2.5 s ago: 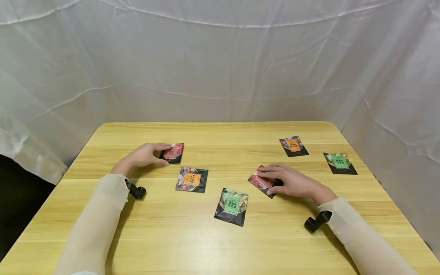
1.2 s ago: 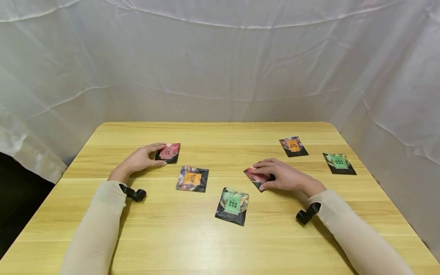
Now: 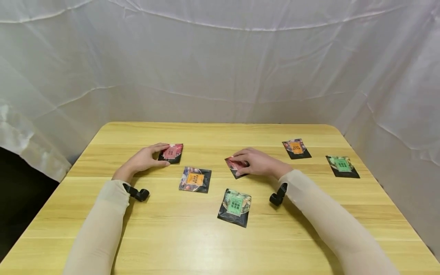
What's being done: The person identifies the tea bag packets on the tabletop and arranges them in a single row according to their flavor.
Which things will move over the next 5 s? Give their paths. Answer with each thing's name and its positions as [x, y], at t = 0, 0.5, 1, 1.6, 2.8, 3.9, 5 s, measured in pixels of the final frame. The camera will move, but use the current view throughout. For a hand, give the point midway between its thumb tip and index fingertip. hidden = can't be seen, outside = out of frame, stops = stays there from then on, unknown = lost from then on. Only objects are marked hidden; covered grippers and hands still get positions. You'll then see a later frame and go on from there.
red tea bag packet: [238, 167] [221, 160] [206, 155] [195, 154] stops
right hand: [234, 166] [217, 159] [201, 154] [192, 151] [186, 152] [187, 152] [191, 186]

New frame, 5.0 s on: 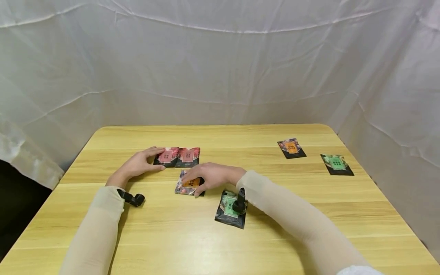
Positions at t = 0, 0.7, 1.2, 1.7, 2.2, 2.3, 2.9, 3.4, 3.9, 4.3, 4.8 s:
orange tea bag packet: [191, 183] [197, 185] [204, 182] [211, 177] [216, 169] [217, 168] [217, 159] stops
right hand: [188, 189] [195, 190] [201, 186] [208, 179] [212, 170] [213, 168] [213, 158] stops

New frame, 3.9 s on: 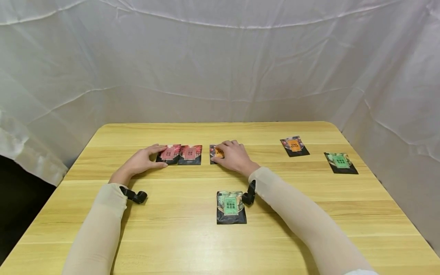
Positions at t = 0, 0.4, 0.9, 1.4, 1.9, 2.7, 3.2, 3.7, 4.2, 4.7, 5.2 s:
right hand: [215, 152] [214, 152] [213, 154] [212, 152] [218, 149] [248, 145] [272, 145] [287, 144] [291, 145] [290, 146] [288, 147]

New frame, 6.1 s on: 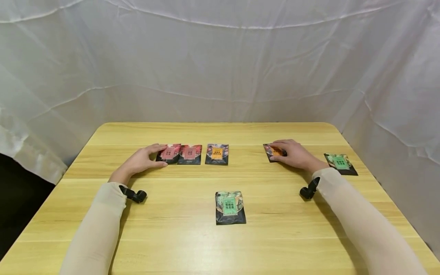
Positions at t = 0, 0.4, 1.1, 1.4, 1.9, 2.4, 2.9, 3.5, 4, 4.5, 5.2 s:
orange tea bag packet: [276, 152] [267, 154] [252, 154] [247, 155] [241, 155] stops
right hand: [271, 151] [263, 152] [246, 153] [241, 153] [234, 153] [233, 152] [232, 152] [235, 150] [237, 155] [232, 173] [226, 202]

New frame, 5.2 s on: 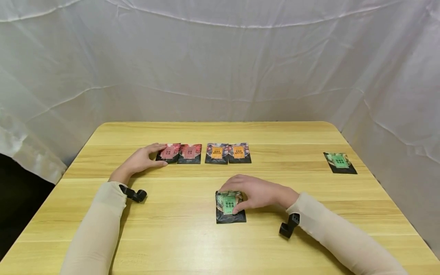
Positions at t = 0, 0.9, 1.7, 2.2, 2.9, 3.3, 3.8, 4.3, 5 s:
green tea bag packet: [230, 206] [230, 202] [237, 190] [251, 187] [268, 178] [272, 169] [271, 160] [267, 155] [265, 153]
right hand: [226, 201] [225, 204] [233, 190] [247, 190] [263, 181] [266, 173] [264, 164] [261, 158] [260, 156]

